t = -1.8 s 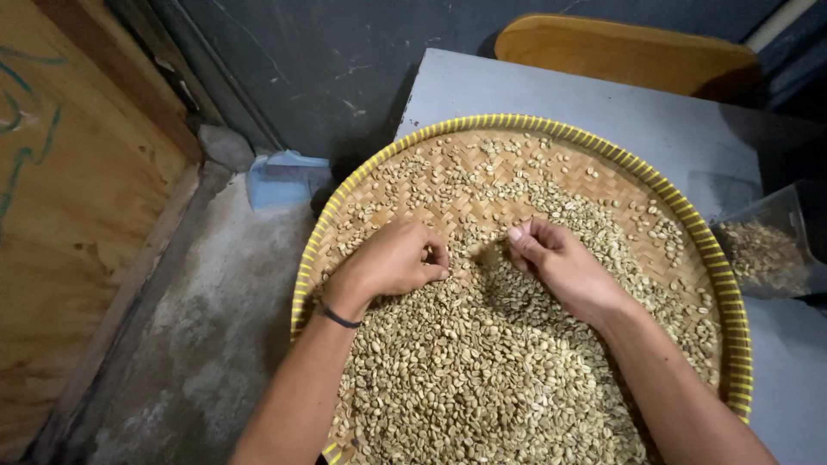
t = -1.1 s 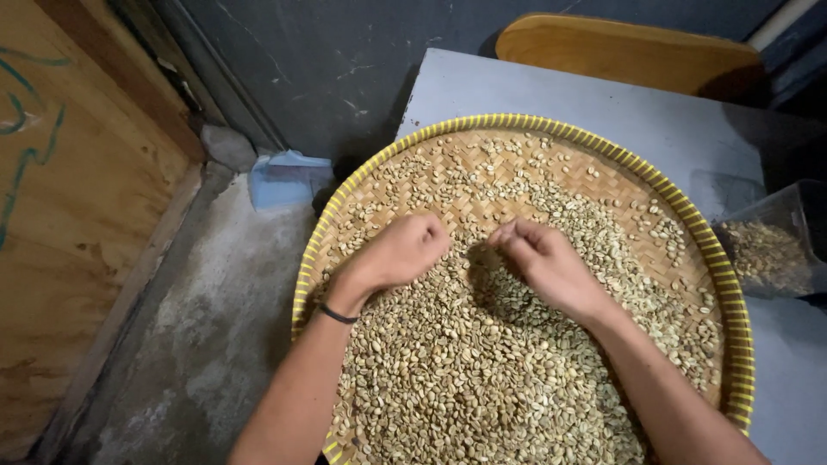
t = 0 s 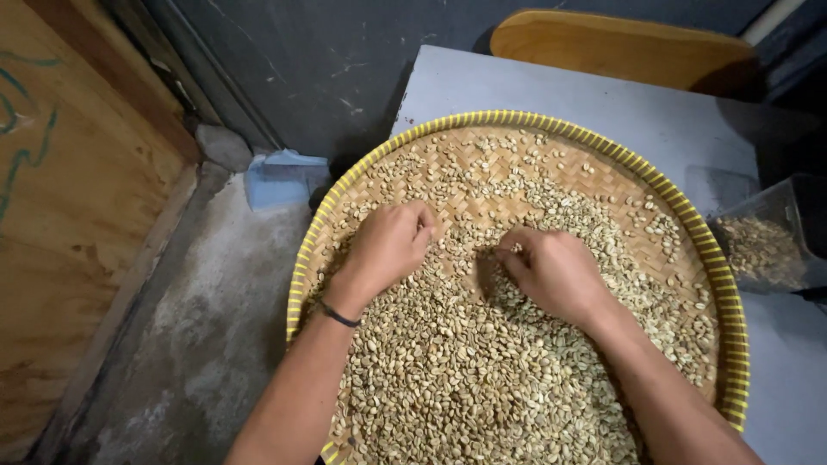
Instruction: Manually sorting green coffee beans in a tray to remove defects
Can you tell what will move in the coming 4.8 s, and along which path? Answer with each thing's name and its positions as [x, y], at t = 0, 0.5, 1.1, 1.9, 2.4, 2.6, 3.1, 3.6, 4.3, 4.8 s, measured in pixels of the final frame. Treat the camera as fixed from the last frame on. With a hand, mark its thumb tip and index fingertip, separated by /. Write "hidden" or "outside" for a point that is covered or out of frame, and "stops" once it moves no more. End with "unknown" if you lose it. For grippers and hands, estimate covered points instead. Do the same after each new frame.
pile of green coffee beans: [495, 341] [495, 341] [495, 341] [495, 341] [495, 341] [532, 330] [521, 328] [514, 332] [522, 327] [522, 327]
left hand: [430, 238]/[430, 239] [478, 190]/[488, 211] [626, 188]/[625, 138] [602, 341]/[614, 297] outside outside [508, 327]/[521, 352] [486, 221]/[485, 221] [468, 204]/[474, 208] [472, 261]/[487, 259]
right hand: [505, 267]/[501, 257] [520, 211]/[493, 244] [631, 194]/[591, 226] outside [666, 458]/outside outside [581, 354]/[540, 356] [568, 247]/[544, 243] [580, 224]/[569, 208] [525, 268]/[517, 259]

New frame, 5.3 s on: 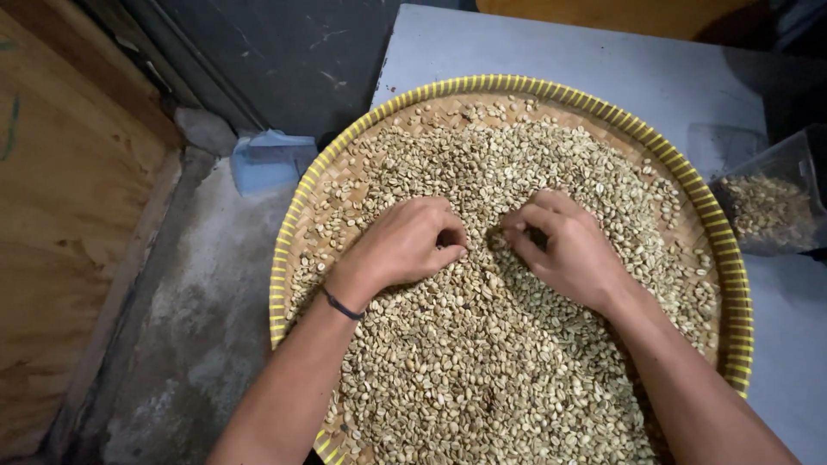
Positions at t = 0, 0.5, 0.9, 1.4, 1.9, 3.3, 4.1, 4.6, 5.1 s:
left hand: [453, 252]/[457, 245] [454, 249]/[458, 243] [445, 232]/[449, 233] [426, 252]/[443, 263] [417, 310]/[429, 306] [400, 255]/[402, 273] [442, 246]/[457, 258] [440, 223]/[437, 227] [461, 260]/[474, 257]
right hand: [513, 243]/[514, 236] [495, 283]/[486, 275] [476, 316]/[472, 303] [511, 256]/[511, 248] [521, 254]/[498, 260] [482, 264]/[465, 232] [512, 249]/[502, 237] [528, 256]/[514, 247] [519, 262]/[511, 261]

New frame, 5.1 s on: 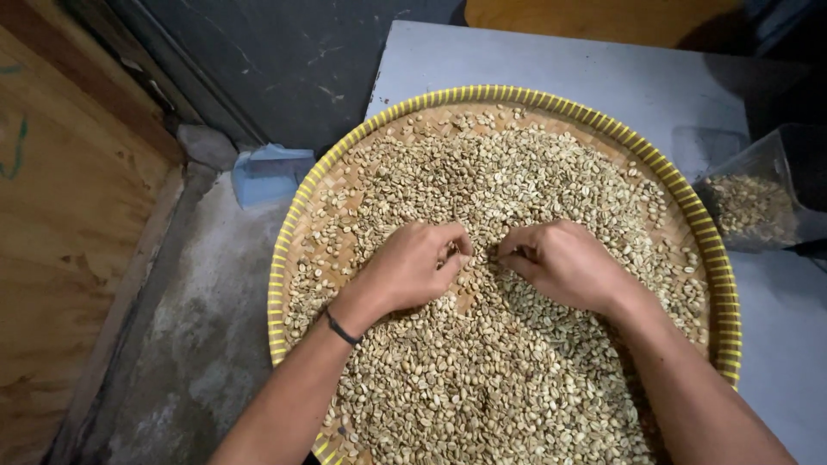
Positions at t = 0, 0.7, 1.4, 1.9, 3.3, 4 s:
left hand: [451, 261]/[464, 259] [479, 289]/[484, 292] [427, 206]/[443, 220] [466, 257]/[480, 256] [451, 274]/[451, 271] [455, 249]/[468, 243]
right hand: [508, 263]/[501, 263] [539, 233]/[536, 240] [534, 275]/[522, 271] [553, 239]/[538, 247] [538, 252]/[540, 244] [537, 265]/[522, 258]

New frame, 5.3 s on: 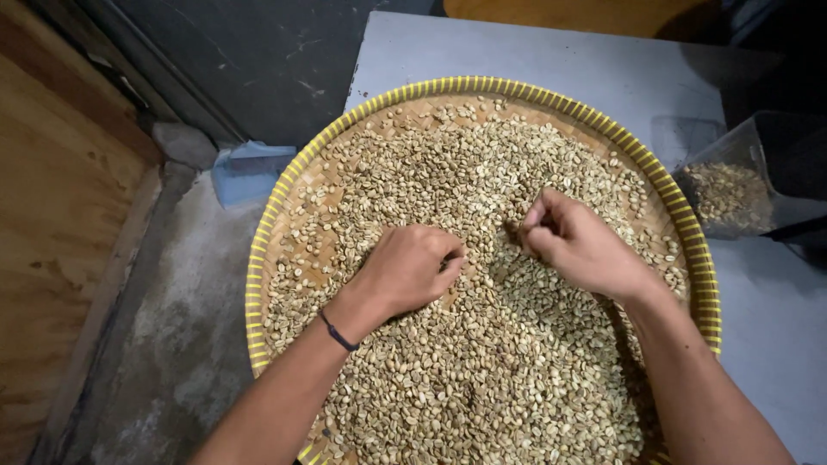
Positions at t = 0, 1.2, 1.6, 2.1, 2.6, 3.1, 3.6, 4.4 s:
left hand: [455, 267]/[456, 269] [458, 264]/[460, 262] [453, 249]/[457, 250] [500, 281]/[506, 284] [462, 257]/[466, 249] [462, 263]/[473, 259] [466, 281]/[478, 279] [450, 223]/[464, 228]
right hand: [534, 238]/[527, 240] [518, 265]/[502, 257] [501, 271]/[488, 266] [533, 244]/[530, 240] [525, 278]/[512, 274] [530, 253]/[516, 254] [516, 268]/[499, 270] [498, 264]/[484, 263]

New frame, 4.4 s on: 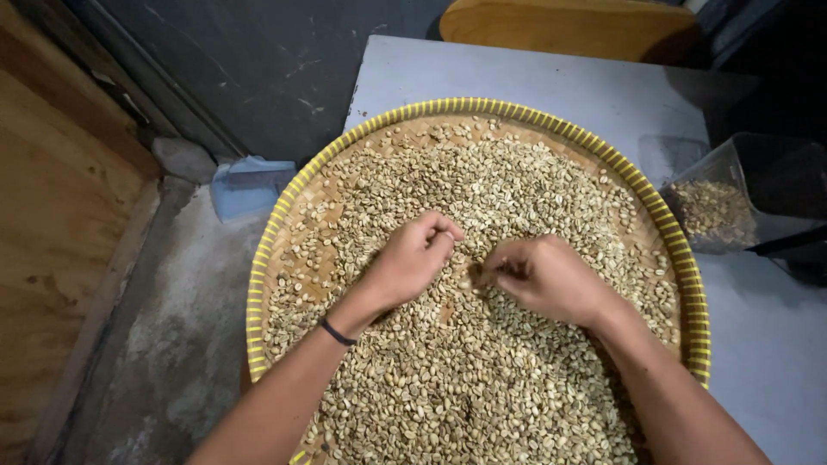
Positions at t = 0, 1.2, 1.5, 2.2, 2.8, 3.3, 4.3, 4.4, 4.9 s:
left hand: [447, 239]/[460, 243] [436, 210]/[440, 223] [453, 226]/[458, 238] [458, 253]/[465, 251] [467, 265]/[462, 261] [461, 253]/[468, 245] [468, 242]/[460, 247] [462, 235]/[457, 241] [443, 205]/[454, 218]
right hand: [493, 279]/[480, 278] [493, 264]/[484, 268] [532, 215]/[534, 222] [488, 271]/[484, 270] [546, 222]/[520, 232] [503, 259]/[497, 261] [498, 266]/[487, 261] [495, 267]/[485, 262] [484, 271]/[473, 268]

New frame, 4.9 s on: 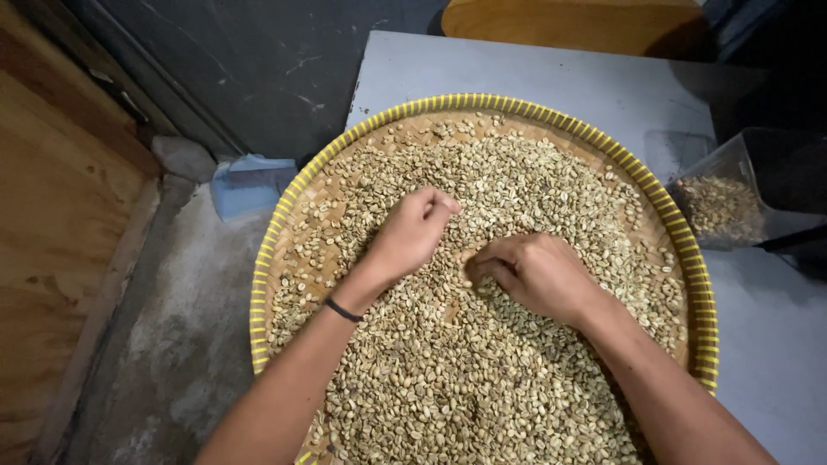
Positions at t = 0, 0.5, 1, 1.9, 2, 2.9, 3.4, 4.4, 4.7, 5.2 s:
left hand: [445, 204]/[456, 217] [458, 252]/[459, 257] [448, 206]/[457, 220] [470, 255]/[487, 249] [475, 261]/[494, 254] [454, 259]/[465, 251] [428, 244]/[443, 243] [434, 260]/[448, 258] [440, 264]/[454, 255] [442, 270]/[450, 272]
right hand: [487, 271]/[476, 267] [531, 222]/[523, 217] [511, 243]/[500, 231] [531, 218]/[522, 229] [538, 216]/[530, 223] [517, 293]/[515, 299] [527, 293]/[514, 296] [495, 294]/[491, 294] [507, 252]/[503, 257] [508, 248]/[495, 254]

